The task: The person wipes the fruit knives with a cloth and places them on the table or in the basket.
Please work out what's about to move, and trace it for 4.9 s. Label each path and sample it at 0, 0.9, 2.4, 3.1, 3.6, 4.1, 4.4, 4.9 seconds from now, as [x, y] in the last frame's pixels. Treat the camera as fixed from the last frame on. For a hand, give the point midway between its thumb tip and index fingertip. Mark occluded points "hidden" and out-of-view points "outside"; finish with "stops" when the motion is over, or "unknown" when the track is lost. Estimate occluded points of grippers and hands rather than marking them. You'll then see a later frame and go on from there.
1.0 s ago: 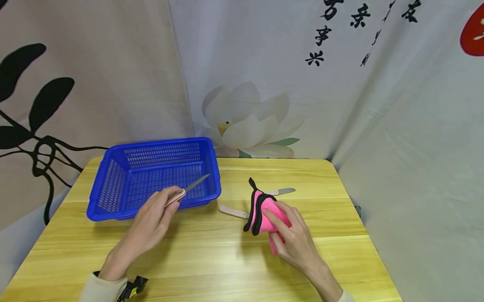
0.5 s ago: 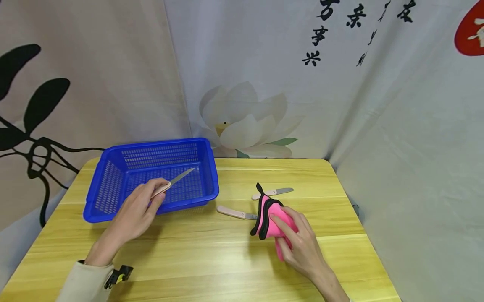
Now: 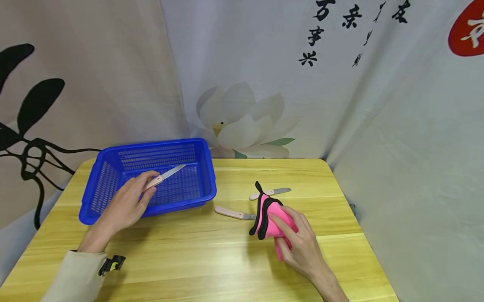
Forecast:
pink-handled fruit knife: [161, 178] [158, 194] stops
pink cloth with black trim: [273, 218] [270, 218] [280, 219] [281, 219] [284, 219] stops
left hand: [154, 182] [152, 177] [189, 190] [213, 194] [237, 205] [239, 208] [239, 213] [235, 218]
right hand: [270, 224] [269, 224] [275, 224] [276, 224] [279, 225] stops

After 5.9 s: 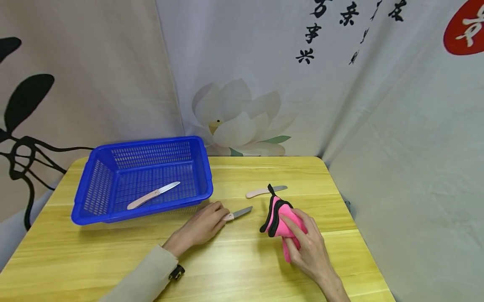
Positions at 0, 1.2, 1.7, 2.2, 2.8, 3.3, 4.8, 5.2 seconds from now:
pink-handled fruit knife: [230, 216] [224, 222] [226, 223] [223, 225] [224, 225] [221, 222] [225, 225] [221, 223]
pink cloth with black trim: [283, 219] [261, 219] [251, 221] [246, 219] [255, 212] [255, 210] [256, 211] [260, 208]
right hand: [279, 225] [259, 224] [250, 226] [245, 226] [256, 218] [255, 217] [256, 217] [260, 214]

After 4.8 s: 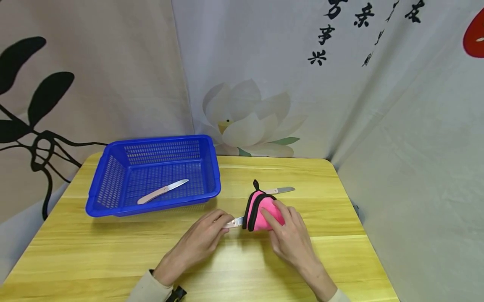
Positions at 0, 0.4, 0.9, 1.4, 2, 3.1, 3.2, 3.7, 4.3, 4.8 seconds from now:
pink cloth with black trim: [262, 211] [267, 209] [248, 217] [247, 220] [255, 217] [266, 208] [263, 210] [245, 222] [249, 219] [251, 219]
right hand: [263, 218] [266, 215] [248, 223] [247, 225] [255, 222] [267, 215] [264, 217] [244, 227] [248, 225] [252, 223]

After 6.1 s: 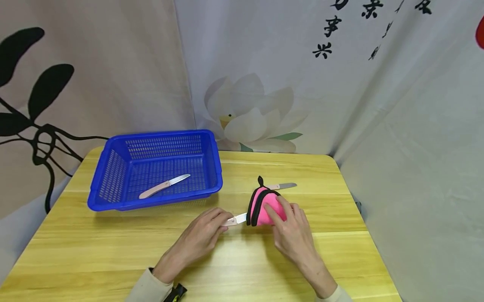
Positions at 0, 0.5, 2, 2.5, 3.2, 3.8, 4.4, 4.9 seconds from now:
pink-handled fruit knife: [231, 221] [231, 223] [231, 224] [230, 223] [227, 212] [229, 212] [228, 216] [228, 219]
pink cloth with black trim: [266, 207] [261, 209] [257, 213] [264, 207] [276, 201] [269, 205] [248, 217] [251, 211]
right hand: [267, 213] [262, 216] [257, 218] [263, 212] [275, 208] [267, 211] [246, 222] [250, 216]

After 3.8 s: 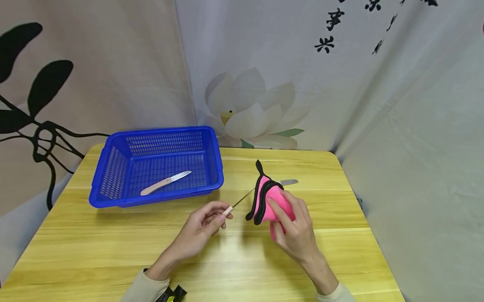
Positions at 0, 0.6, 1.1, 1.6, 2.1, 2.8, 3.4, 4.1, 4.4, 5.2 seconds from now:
pink-handled fruit knife: [230, 209] [229, 212] [229, 215] [233, 214] [230, 209] [231, 213] [233, 217] [225, 216] [211, 206] [169, 171]
pink cloth with black trim: [271, 202] [250, 213] [252, 208] [261, 201] [270, 195] [249, 208] [261, 201] [271, 199] [274, 201] [284, 205]
left hand: [224, 212] [228, 214] [229, 216] [229, 215] [224, 212] [227, 216] [227, 215] [219, 219] [203, 210] [163, 174]
right hand: [269, 208] [248, 218] [252, 213] [260, 206] [268, 201] [249, 212] [260, 205] [270, 204] [272, 207] [282, 212]

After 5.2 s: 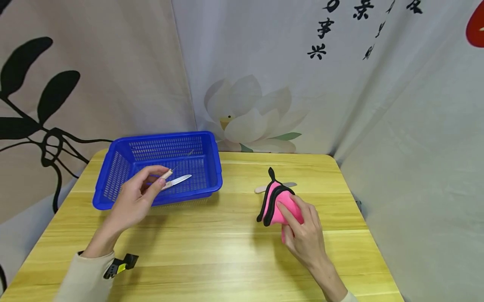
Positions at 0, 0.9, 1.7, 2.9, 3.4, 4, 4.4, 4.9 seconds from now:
pink cloth with black trim: [281, 206] [289, 208] [298, 213] [322, 216] [324, 217] [326, 219] stops
left hand: [164, 176] [160, 167] [168, 168] [266, 196] [270, 188] [268, 188] [268, 190] [266, 191]
right hand: [279, 212] [285, 214] [292, 215] [318, 215] [319, 216] [320, 218] stops

